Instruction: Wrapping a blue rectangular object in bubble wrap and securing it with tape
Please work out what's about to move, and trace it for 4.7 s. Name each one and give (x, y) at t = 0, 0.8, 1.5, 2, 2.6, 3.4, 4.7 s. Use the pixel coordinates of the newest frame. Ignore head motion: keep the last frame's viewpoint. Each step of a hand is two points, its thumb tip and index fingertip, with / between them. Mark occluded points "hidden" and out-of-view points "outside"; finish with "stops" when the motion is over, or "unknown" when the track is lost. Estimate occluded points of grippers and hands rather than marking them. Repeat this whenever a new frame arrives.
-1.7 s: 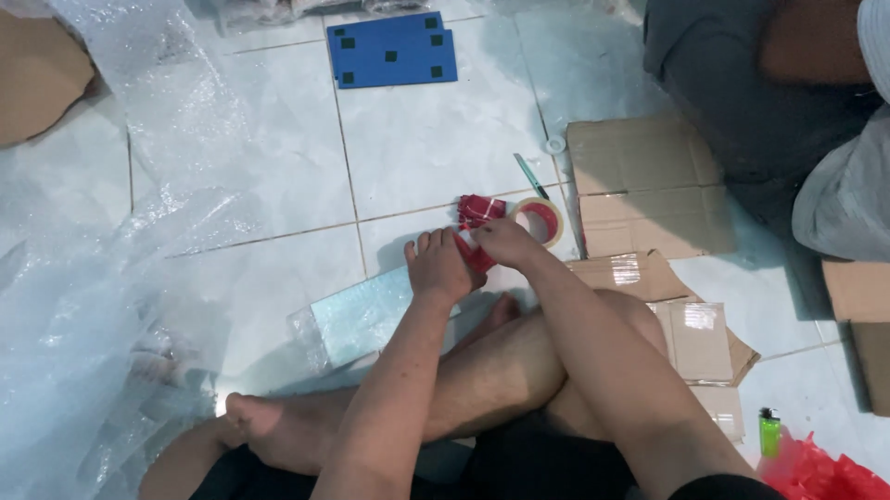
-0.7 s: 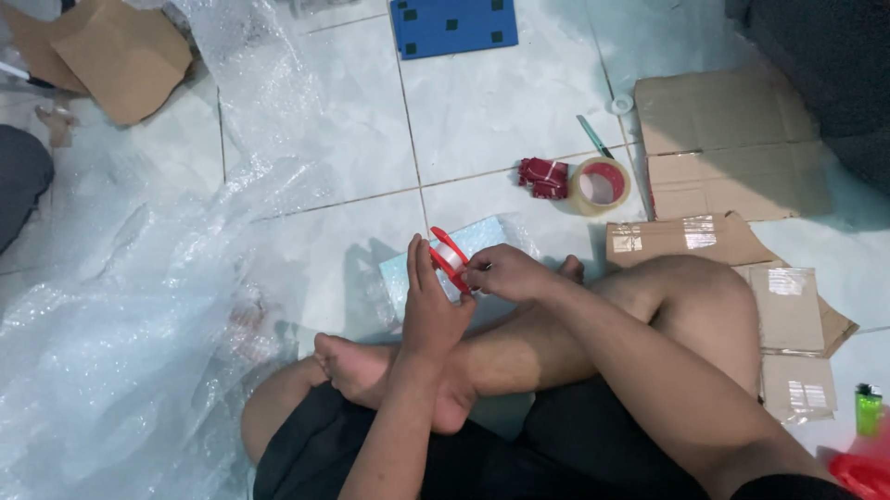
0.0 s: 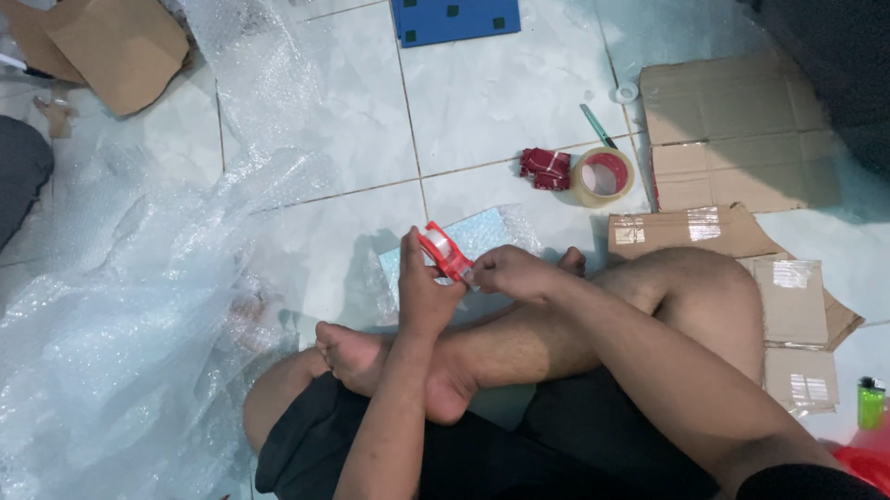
red tape dispenser: (445, 253) (446, 251) (438, 262) (440, 261) (435, 246) (481, 162) (481, 162)
bubble-wrapped blue rectangular board: (458, 247) (458, 247) (458, 247) (458, 247) (458, 247) (417, 241) (409, 252)
left hand: (469, 277)/(413, 228) (461, 286)/(413, 233) (422, 240)/(413, 234) (423, 236)/(419, 237) (412, 226)/(405, 228) (465, 293)/(442, 264) (454, 285)/(426, 259)
right hand: (471, 279)/(470, 283) (473, 274)/(472, 283) (463, 283)/(467, 292) (461, 282)/(466, 288) (439, 284)/(454, 206) (481, 174)/(491, 131) (450, 212)/(449, 209)

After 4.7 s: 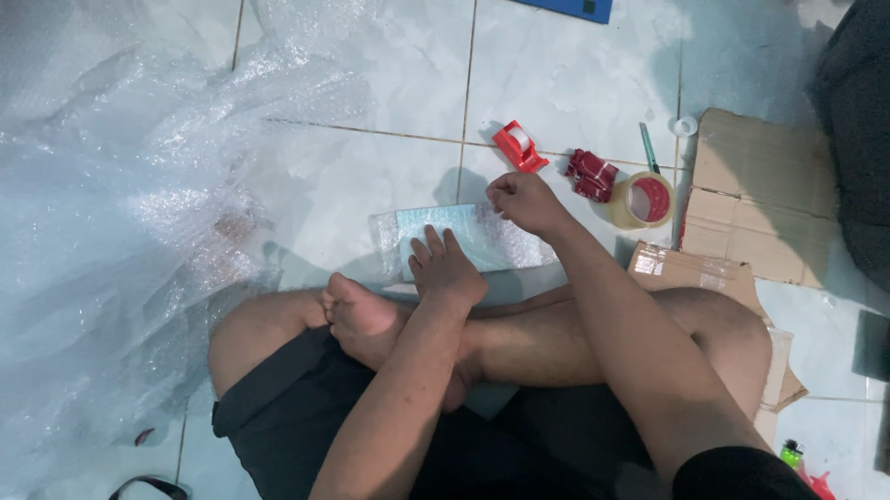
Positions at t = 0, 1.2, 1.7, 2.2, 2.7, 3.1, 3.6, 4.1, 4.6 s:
bubble-wrapped blue rectangular board: (462, 236) (471, 236) (474, 235) (478, 235) (487, 244) (483, 245) (482, 246) (477, 238) (488, 254)
left hand: (470, 276)/(444, 234) (464, 277)/(437, 237) (465, 273)/(437, 236) (455, 270)/(444, 234) (457, 274)/(448, 238) (463, 272)/(445, 236) (470, 267)/(444, 236) (456, 250)/(430, 220) (435, 235)/(404, 200)
right hand: (495, 196)/(490, 190) (452, 228)/(449, 209) (453, 224)/(467, 200) (453, 217)/(466, 204) (444, 218)/(470, 207) (446, 207)/(467, 204) (445, 210)/(463, 203) (488, 239)/(488, 189) (525, 252)/(519, 236)

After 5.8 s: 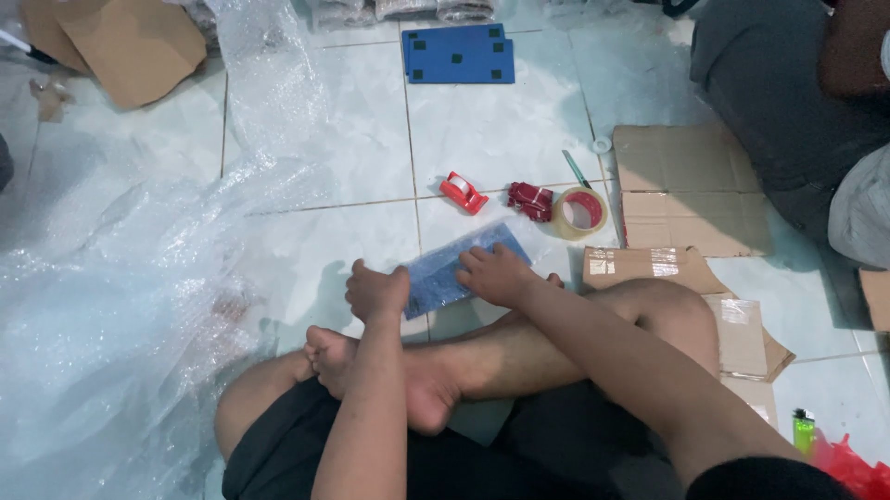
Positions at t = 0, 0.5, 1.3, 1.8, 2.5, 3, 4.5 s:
bubble-wrapped blue rectangular board: (456, 269) (453, 262) (445, 237) (437, 222) (437, 231) (430, 235) (427, 267)
left hand: (399, 269)/(361, 265) (419, 263)/(421, 253) (431, 236)/(432, 243) (427, 224)/(428, 238) (417, 227)/(420, 227) (403, 225)/(411, 243) (401, 249)/(379, 224)
right hand: (472, 279)/(472, 274) (475, 268)/(459, 266) (469, 239)/(459, 241) (462, 210)/(461, 230) (467, 224)/(453, 220) (472, 225)/(448, 225) (468, 228)/(480, 211)

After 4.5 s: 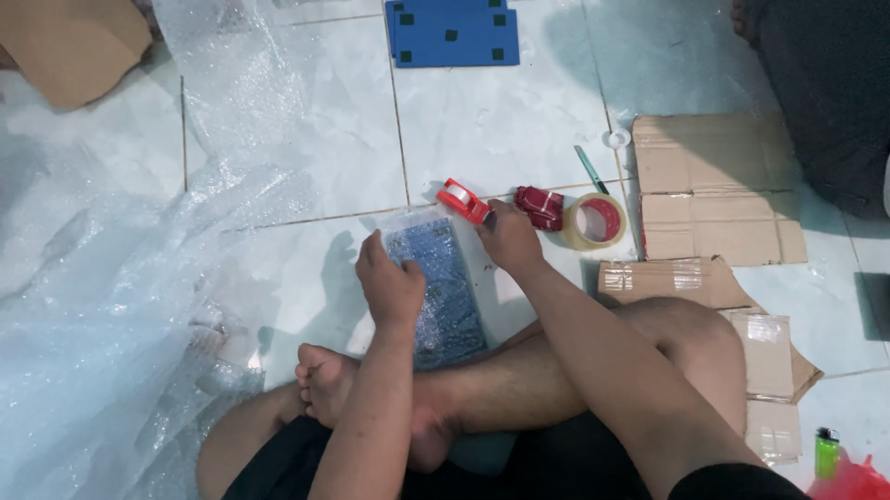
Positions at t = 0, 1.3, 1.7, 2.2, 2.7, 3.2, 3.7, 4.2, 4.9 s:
red tape dispenser: (463, 201) (436, 244) (442, 254) (428, 261) (420, 258) (418, 247) (419, 248) (408, 242) (405, 241)
left hand: (403, 263)/(375, 231) (448, 272)/(412, 215) (441, 251)/(418, 227) (399, 233)/(406, 234) (384, 232)/(396, 233) (386, 231)/(393, 233) (399, 232)/(401, 237) (411, 236)/(379, 236) (423, 244)/(377, 231)
right hand: (477, 227)/(490, 204) (449, 245)/(453, 226) (444, 247)/(448, 239) (442, 251)/(435, 243) (444, 264)/(442, 259) (431, 263)/(432, 259) (432, 252)/(430, 259) (439, 253)/(436, 264) (437, 259)/(437, 265)

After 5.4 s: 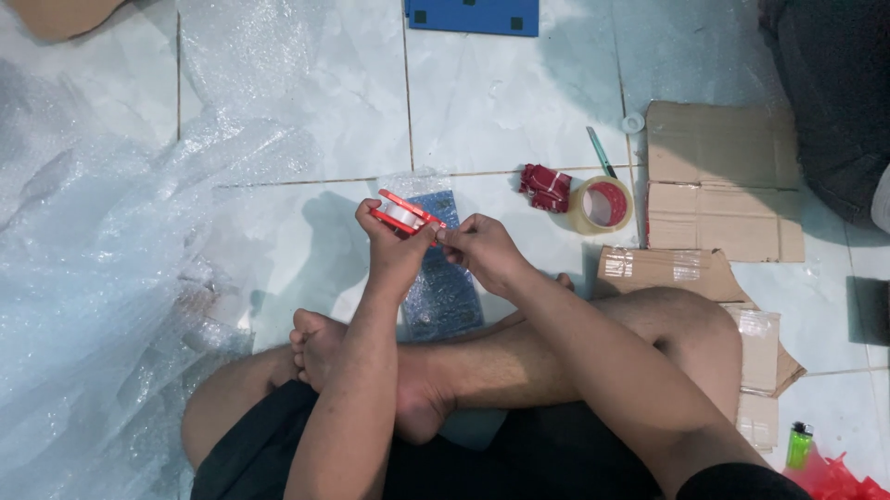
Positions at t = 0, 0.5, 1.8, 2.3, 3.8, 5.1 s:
red tape dispenser: (407, 215) (418, 214) (406, 200) (398, 198) (500, 185) (525, 199)
bubble-wrapped blue rectangular board: (434, 268) (434, 268) (434, 268) (434, 268) (434, 268) (471, 317)
left hand: (433, 229)/(378, 204) (447, 251)/(374, 195) (430, 232)/(372, 183) (422, 230)/(361, 182) (420, 221)/(378, 190) (449, 306)/(432, 282)
right hand: (440, 232)/(457, 238) (446, 229)/(453, 228) (433, 236)/(432, 231) (434, 241)/(432, 240) (498, 206)/(528, 171) (513, 291)/(557, 174)

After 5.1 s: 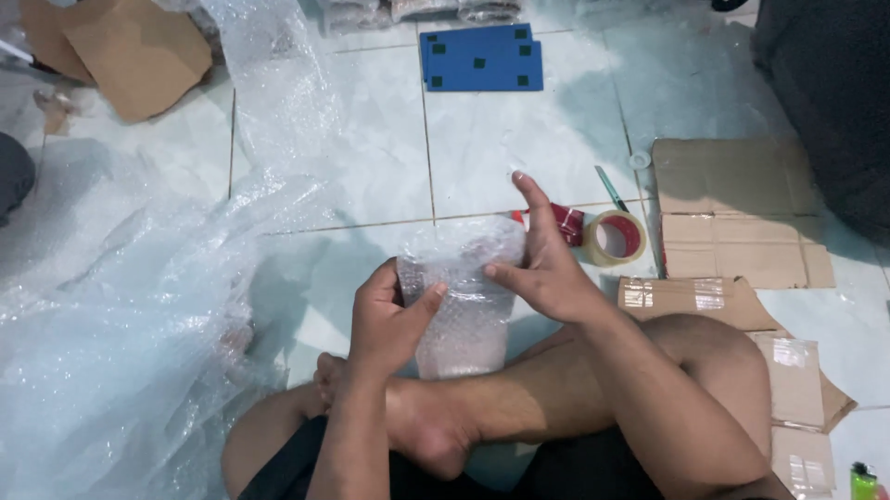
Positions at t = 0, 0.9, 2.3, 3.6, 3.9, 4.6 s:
bubble-wrapped blue rectangular board: (460, 294) (499, 495) (505, 443) (491, 416) (494, 407) (493, 402)
left hand: (444, 290)/(431, 273) (454, 440)/(455, 439) (467, 398)/(474, 391) (456, 387)/(441, 357) (465, 394)/(448, 364) (470, 397)/(448, 366)
right hand: (494, 272)/(518, 178) (549, 406)/(579, 291) (541, 379)/(559, 281) (531, 402)/(522, 402) (510, 397)/(507, 393) (501, 384)/(499, 389)

